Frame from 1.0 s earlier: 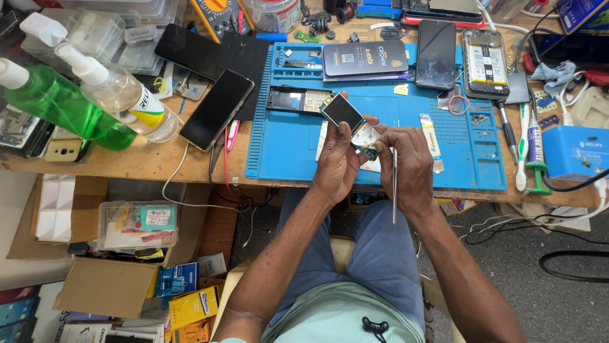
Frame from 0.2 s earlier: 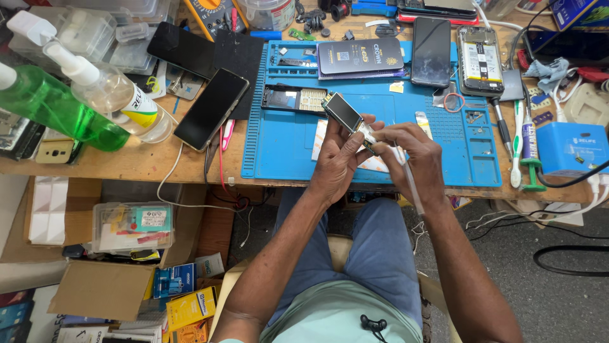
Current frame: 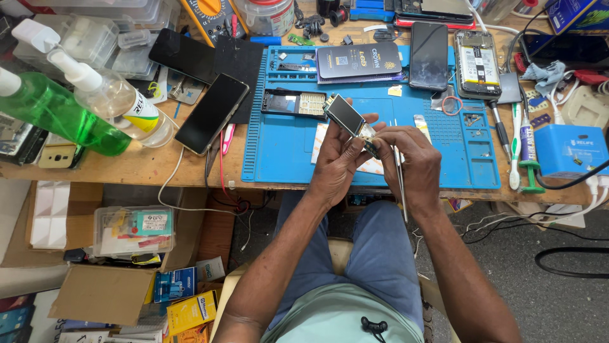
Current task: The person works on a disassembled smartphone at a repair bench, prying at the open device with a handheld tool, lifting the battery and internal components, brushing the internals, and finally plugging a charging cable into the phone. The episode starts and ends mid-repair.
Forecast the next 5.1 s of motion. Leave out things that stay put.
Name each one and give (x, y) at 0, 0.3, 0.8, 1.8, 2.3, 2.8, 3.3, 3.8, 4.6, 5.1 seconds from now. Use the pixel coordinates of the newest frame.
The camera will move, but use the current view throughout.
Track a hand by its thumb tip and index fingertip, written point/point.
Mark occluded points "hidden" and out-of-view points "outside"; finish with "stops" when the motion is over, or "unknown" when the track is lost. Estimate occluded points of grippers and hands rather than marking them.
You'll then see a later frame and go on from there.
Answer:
phone circuit board with small screen: (354, 126) (353, 128) (357, 131) (341, 122) (342, 120) (298, 113) (334, 133) (363, 145) (349, 177) (394, 210)
white keypad dome sheet: (367, 132) (372, 137) (384, 133) outside hidden hidden hidden hidden hidden hidden
long metal tweezers: (401, 183) (415, 179) (440, 171) outside (497, 55) (468, 134) (445, 199) (463, 175) (445, 142) (445, 142)
left hand: (358, 139)/(348, 101) (357, 141)/(352, 104) (364, 149)/(356, 108) (352, 133)/(336, 106) (357, 134)/(340, 109) (311, 125)/(302, 104) (331, 144)/(332, 112) (361, 150)/(342, 109) (344, 182)/(333, 151) (372, 227)/(397, 188)
right hand: (373, 140)/(377, 137) (384, 132)/(386, 134) (397, 129)/(393, 132) outside unknown

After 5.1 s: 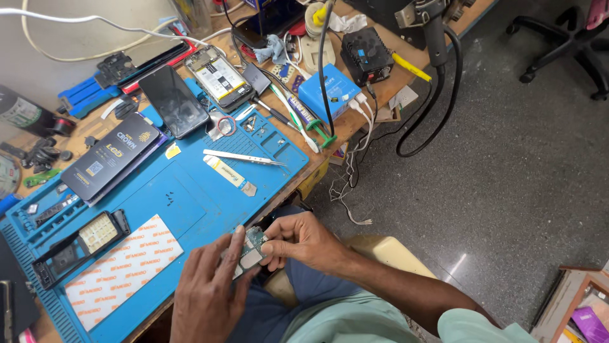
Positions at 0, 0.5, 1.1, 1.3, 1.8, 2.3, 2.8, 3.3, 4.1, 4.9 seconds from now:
phone circuit board with small screen: (245, 254) (160, 232) (153, 239) (153, 239) (153, 239) (153, 239) (153, 239) (173, 219) (182, 232) (179, 239)
white multi-head charging cable: (346, 181) (348, 166) (407, 197) (398, 198) (348, 215) (302, 241) (300, 249) (286, 210) (277, 208) (280, 208)
left hand: (252, 274)/(237, 229) (175, 242)/(153, 210) (316, 251)/(332, 242) (377, 273)/(383, 242) (269, 270)/(271, 262) (323, 312)/(312, 306) (214, 274)/(207, 263) (196, 225)/(157, 195) (208, 238)/(182, 206) (211, 237)/(196, 210)
right hand: (268, 247)/(263, 248) (337, 173)/(340, 167) (447, 166)/(430, 147) (306, 258)/(294, 219) (376, 230)/(359, 228) (274, 261)/(260, 253) (257, 238)/(250, 235) (245, 216)/(230, 207) (220, 209)/(228, 209) (221, 211)/(235, 213)

